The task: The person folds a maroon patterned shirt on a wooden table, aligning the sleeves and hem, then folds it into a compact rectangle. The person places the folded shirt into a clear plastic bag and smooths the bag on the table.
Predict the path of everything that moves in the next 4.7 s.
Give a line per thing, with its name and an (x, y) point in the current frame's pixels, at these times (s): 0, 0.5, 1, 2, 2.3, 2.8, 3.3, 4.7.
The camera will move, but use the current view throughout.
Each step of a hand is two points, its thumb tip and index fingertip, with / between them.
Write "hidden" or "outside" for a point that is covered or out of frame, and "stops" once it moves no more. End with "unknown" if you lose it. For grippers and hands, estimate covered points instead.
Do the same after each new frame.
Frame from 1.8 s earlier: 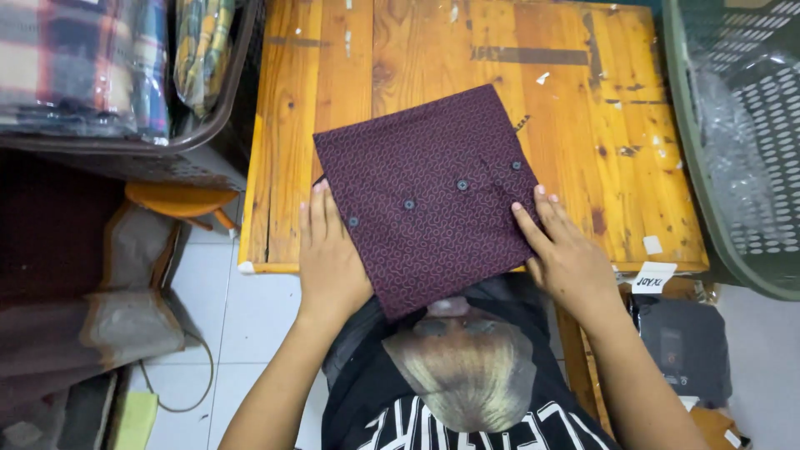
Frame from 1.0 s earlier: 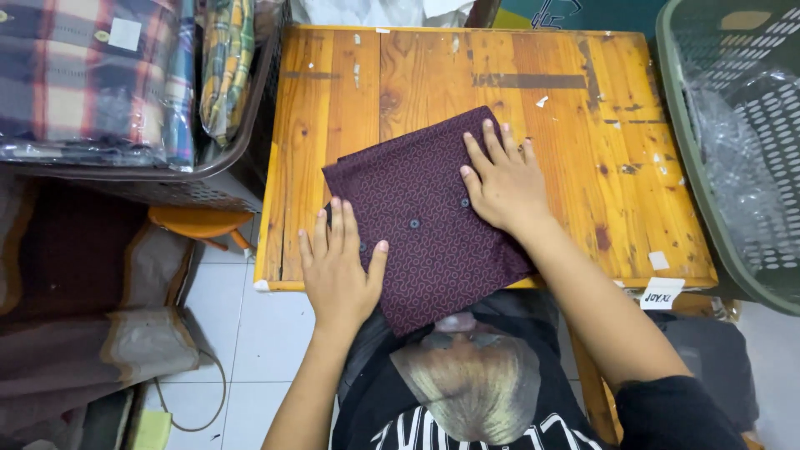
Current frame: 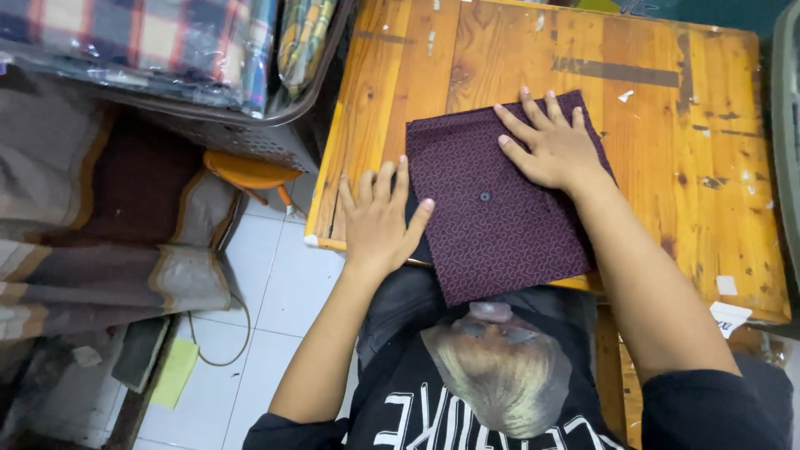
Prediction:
maroon patterned shirt: (506, 198) (512, 195) (507, 198) (585, 223) (536, 175) (531, 184) (560, 184) (559, 185)
left hand: (431, 204)/(404, 159) (436, 171)/(427, 128) (438, 139)/(431, 112) (426, 158)/(417, 131) (443, 86)/(408, 67) (492, 244)/(461, 187) (512, 289)/(535, 215) (567, 284)/(593, 255)
right hand: (500, 141)/(498, 111) (525, 120)/(533, 81) (531, 176)/(537, 133) outside (653, 87)/(670, 70) (582, 238)/(590, 202) (737, 270)/(761, 240) outside

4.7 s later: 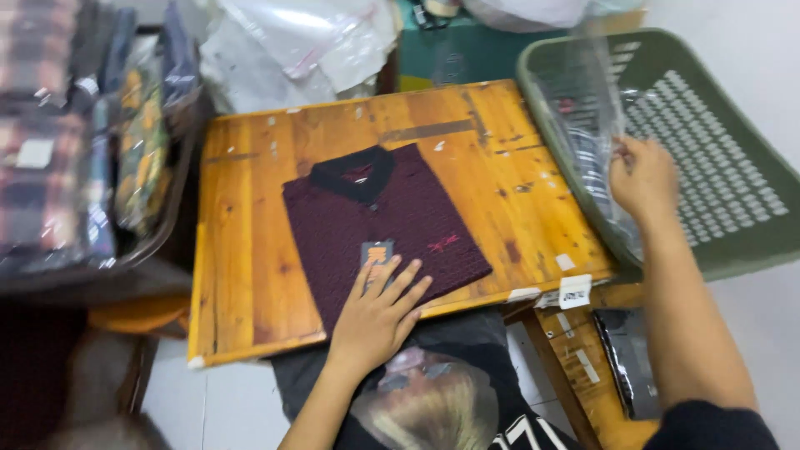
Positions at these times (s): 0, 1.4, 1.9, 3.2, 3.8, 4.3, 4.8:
maroon patterned shirt: (381, 235) (355, 248) (355, 248) (382, 234) (515, 251) (485, 250) (491, 288)
clear plastic bag: (598, 106) (302, 289) (335, 264) (283, 257) (326, 229) (296, 217) (301, 184)
left hand: (421, 312)/(430, 281) (239, 310)/(250, 295) (353, 354)/(347, 303) (276, 332)/(268, 317) (311, 293)/(304, 312) (286, 288)/(277, 284) (323, 220)/(311, 219)
right hand: (615, 162)/(611, 143) (399, 367)/(393, 331) (395, 357)/(382, 305) (415, 204)/(433, 193) (533, 207)/(526, 177) (473, 191)/(474, 178) (478, 232)/(473, 217)

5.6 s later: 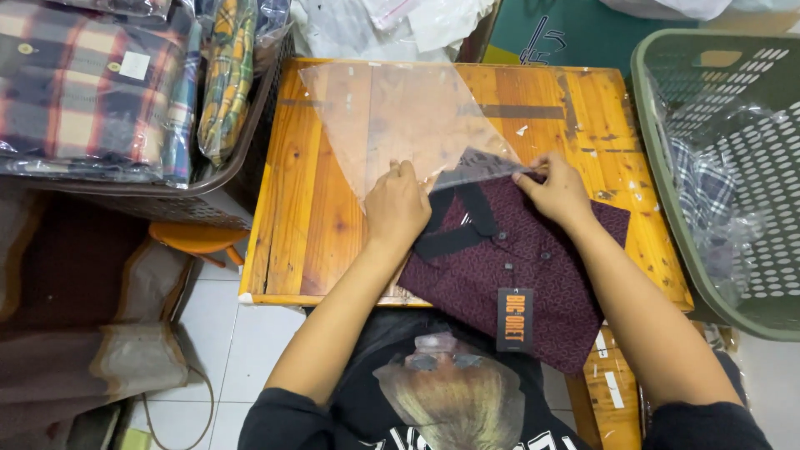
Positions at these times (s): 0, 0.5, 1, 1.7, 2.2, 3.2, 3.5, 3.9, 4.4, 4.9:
maroon patterned shirt: (515, 256) (521, 246) (516, 236) (503, 231) (487, 223) (456, 239) (444, 249) stops
clear plastic bag: (402, 131) (394, 148) (393, 145) (387, 147) (381, 148) (384, 152) (383, 158) stops
left hand: (420, 192)/(407, 178) (437, 238)/(430, 195) (410, 233)/(403, 234) (403, 232)/(393, 235) (401, 238)/(394, 236) (383, 256)/(384, 253) (365, 273)/(356, 253) (364, 275)/(355, 261) (359, 260)/(356, 261) (353, 262)/(349, 255)
right hand: (518, 180)/(532, 170) (520, 170)/(546, 152) (437, 295)/(442, 264) (435, 264)/(417, 237) (406, 254)/(401, 234) (444, 290)/(448, 241) (394, 351)/(382, 311) (463, 290)/(467, 282) (533, 273)/(540, 268) (498, 230)/(498, 204)

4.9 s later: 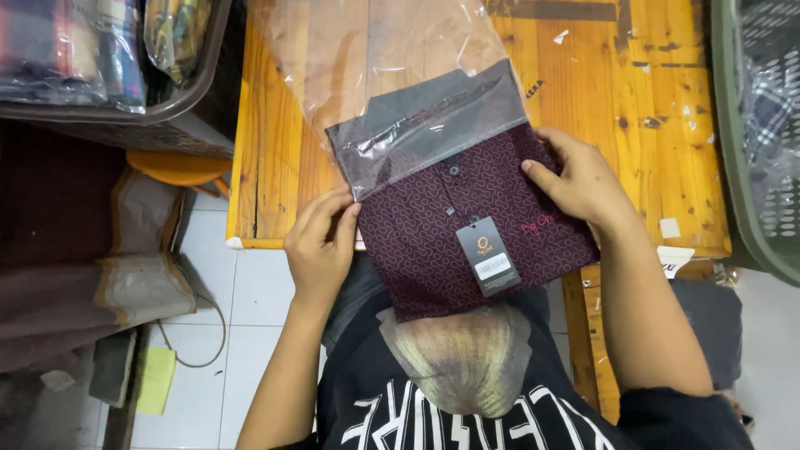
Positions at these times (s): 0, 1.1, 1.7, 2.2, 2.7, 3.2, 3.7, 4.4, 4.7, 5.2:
maroon patterned shirt: (460, 190) (451, 200) (467, 199) (467, 209) (448, 213) (385, 145) (355, 118) (330, 105) (342, 109) (363, 111)
clear plastic bag: (394, 81) (387, 79) (387, 79) (366, 89) (375, 113) (371, 104) (367, 112) (362, 112) (366, 117) (382, 124)
left hand: (356, 208)/(350, 200) (434, 316)/(452, 290) (365, 262)/(383, 237) (339, 189)/(368, 175) (384, 216)/(401, 196) (391, 221)/(408, 213) (389, 222)/(401, 216) (377, 232)/(391, 224) (385, 236)/(404, 215) (384, 226)/(412, 208)
right hand: (529, 167)/(530, 134) (460, 330)/(488, 258) (526, 273)/(567, 237) (533, 281)/(555, 259) (513, 285)/(532, 254) (434, 223)/(465, 168) (417, 194)/(424, 120) (392, 223)/(372, 207) (415, 188)/(396, 148) (403, 206)/(381, 159)

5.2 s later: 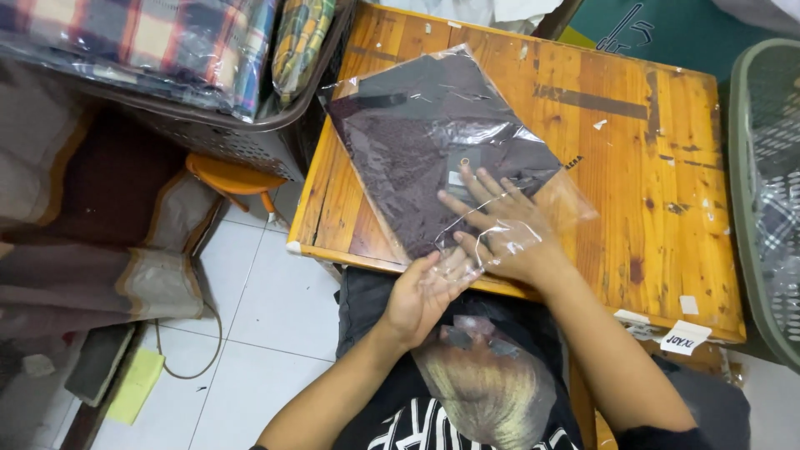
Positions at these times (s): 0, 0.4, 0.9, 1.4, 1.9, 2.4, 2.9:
maroon patterned shirt: (435, 153) (426, 156) (423, 161) (421, 164) (429, 152) (417, 146) (426, 126)
clear plastic bag: (450, 165) (439, 164) (436, 170) (436, 175) (437, 170) (426, 157) (439, 135)
left hand: (437, 251)/(463, 240) (440, 264)/(465, 246) (436, 276)/(471, 278) (436, 280)/(464, 278) (371, 191)/(349, 173) (416, 178)/(381, 118) (496, 223)/(493, 203)
right hand: (455, 237)/(442, 194) (459, 225)/(438, 190) (461, 252)/(460, 185) (444, 274)/(416, 245) (545, 222)/(531, 193) (456, 140)/(460, 91) (563, 124)/(556, 105)

